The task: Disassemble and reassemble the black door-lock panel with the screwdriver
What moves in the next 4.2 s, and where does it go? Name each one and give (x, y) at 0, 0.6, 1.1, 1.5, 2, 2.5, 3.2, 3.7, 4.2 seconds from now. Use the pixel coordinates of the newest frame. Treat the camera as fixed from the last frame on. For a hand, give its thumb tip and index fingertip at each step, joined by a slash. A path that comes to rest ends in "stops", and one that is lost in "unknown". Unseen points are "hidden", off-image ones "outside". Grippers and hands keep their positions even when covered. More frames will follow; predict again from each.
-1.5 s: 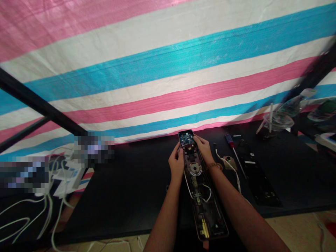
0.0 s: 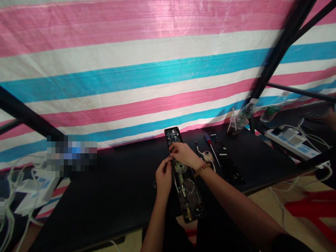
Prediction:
left hand: (171, 161)/(173, 159) (171, 164)/(169, 162) (174, 165)/(170, 162) (175, 166)/(168, 163) (174, 166)/(165, 164) (169, 173)/(164, 171) (175, 169)/(170, 163) (177, 170)/(170, 163) (178, 171)/(171, 163)
right hand: (172, 154)/(169, 151) (173, 155)/(172, 158) (174, 155)/(172, 158) (176, 159)/(172, 159) (178, 156)/(174, 152) (174, 162)/(167, 155) (174, 142)/(167, 139) (169, 143)/(167, 144) (169, 143)/(168, 146)

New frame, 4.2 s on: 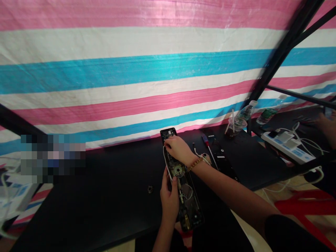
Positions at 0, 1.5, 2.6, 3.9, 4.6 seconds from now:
white wrapped connector cable: (202, 155) (202, 155) (215, 173) (204, 163) (204, 163)
small metal ring: (150, 189) (150, 189) (150, 189) (151, 188) (178, 169)
left hand: (175, 176)/(167, 167) (174, 178)/(172, 172) (174, 176)/(168, 166) (151, 191)/(147, 186) (179, 172)/(176, 168)
right hand: (166, 146)/(165, 148) (167, 147)/(166, 148) (179, 143)/(179, 145) (205, 149)/(202, 149) (207, 152)/(204, 151)

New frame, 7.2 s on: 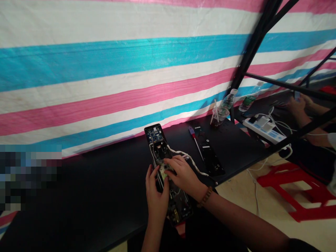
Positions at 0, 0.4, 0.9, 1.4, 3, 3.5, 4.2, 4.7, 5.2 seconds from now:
black lock back plate: (209, 151) (209, 151) (209, 152) (212, 150) (148, 179) (155, 178) (164, 176) (158, 166) (164, 173)
white wrapped connector cable: (190, 158) (190, 158) (190, 158) (190, 158) (190, 158) (176, 147) (164, 187) (164, 175) (167, 194)
left hand: (166, 177)/(159, 167) (163, 183)/(155, 173) (166, 168)/(165, 164) (169, 167)/(165, 164) (139, 189)/(141, 184) unknown
right hand: (166, 171)/(161, 161) (198, 156)/(195, 150) (214, 168)/(212, 163) (218, 163)/(222, 169) (188, 177)/(185, 163) (175, 146)/(177, 152) (177, 179)/(175, 161) (166, 208)/(149, 207) (182, 228)/(162, 232)

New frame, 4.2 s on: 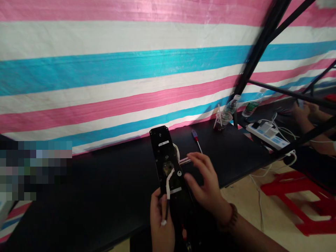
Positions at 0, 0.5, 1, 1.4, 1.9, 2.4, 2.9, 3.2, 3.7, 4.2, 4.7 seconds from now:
black door-lock panel body: (179, 168) (179, 168) (176, 176) (174, 180) (173, 173) stops
black lock back plate: (169, 175) (164, 165) (170, 172) (172, 174) (172, 170) (171, 170) (172, 169) (171, 170) stops
white wrapped connector cable: (169, 185) (169, 174) (173, 188) (176, 184) stops
left hand: (169, 195)/(166, 191) (165, 198)/(161, 193) (166, 184)/(165, 183) (168, 180)/(167, 179) (166, 176)/(160, 168) (170, 180)/(160, 169) (171, 184)/(160, 172) (170, 195)/(165, 181) (149, 198)/(148, 187) (141, 181)/(142, 174) (144, 179)/(147, 178)
right hand: (182, 177)/(180, 160) (171, 204)/(156, 202) (186, 222)/(169, 221) (190, 188)/(185, 180) (183, 177)/(178, 169) (182, 173)/(178, 162) (182, 165)/(179, 158) (166, 144)/(166, 139) (187, 139)/(190, 135) (189, 138)/(190, 139) (191, 135)/(191, 134)

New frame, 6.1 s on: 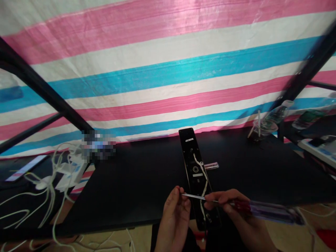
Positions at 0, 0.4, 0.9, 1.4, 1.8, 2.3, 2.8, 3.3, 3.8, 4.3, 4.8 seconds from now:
purple and red handled screwdriver: (244, 206) (254, 230) (246, 206) (270, 230) (240, 192) (222, 174) (206, 166) (194, 159) (193, 160) (190, 154) (197, 160)
small black screw: (181, 194) (174, 190) (179, 192) (189, 211) (187, 173) hidden hidden hidden hidden hidden hidden
left hand: (179, 189)/(177, 188) (174, 189)/(171, 187) (177, 190)/(175, 191) (186, 206)/(185, 210) (188, 178)/(183, 171) (190, 171)/(186, 164) (191, 170)/(187, 165) (191, 173)/(185, 166) (191, 173)/(187, 167) (189, 174)/(186, 166) (186, 176)/(186, 169)
right hand: (225, 204)/(221, 204) (228, 224)/(222, 221) (228, 203)/(224, 204) (240, 230)/(232, 231) (217, 186)/(213, 186) (204, 172)/(200, 170) (195, 168)/(190, 169) (184, 163)/(186, 166) (185, 164)/(184, 164) (186, 165)/(182, 163) (188, 164)/(187, 166)

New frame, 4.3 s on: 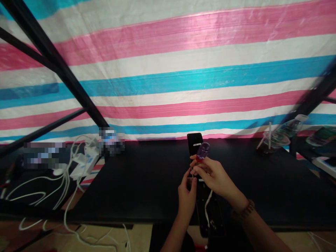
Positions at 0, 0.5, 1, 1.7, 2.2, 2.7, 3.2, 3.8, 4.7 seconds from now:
black lock back plate: (203, 185) (203, 181) (204, 179) stops
purple and red handled screwdriver: (200, 156) (206, 163) (253, 192) (251, 206) (259, 207) (261, 221) (264, 219) (267, 230) (258, 159)
small black screw: hidden hidden hidden (191, 193) (192, 195) (193, 192) (191, 191) (193, 196) (203, 144)
left hand: (195, 178)/(192, 170) (192, 179)/(191, 172) (171, 178)/(173, 174) (189, 192)/(188, 193) (192, 193)/(190, 194) (193, 193)/(192, 196) (191, 191)/(189, 192) (192, 193)/(191, 198) (197, 172)/(190, 165)
right hand: (194, 167)/(190, 165) (196, 167)/(195, 168) (228, 186)/(224, 185) (223, 199)/(217, 197) (228, 201)/(222, 202) (226, 209)/(221, 205) (228, 210)/(221, 206) (229, 218)/(219, 217) (231, 151)/(223, 151)

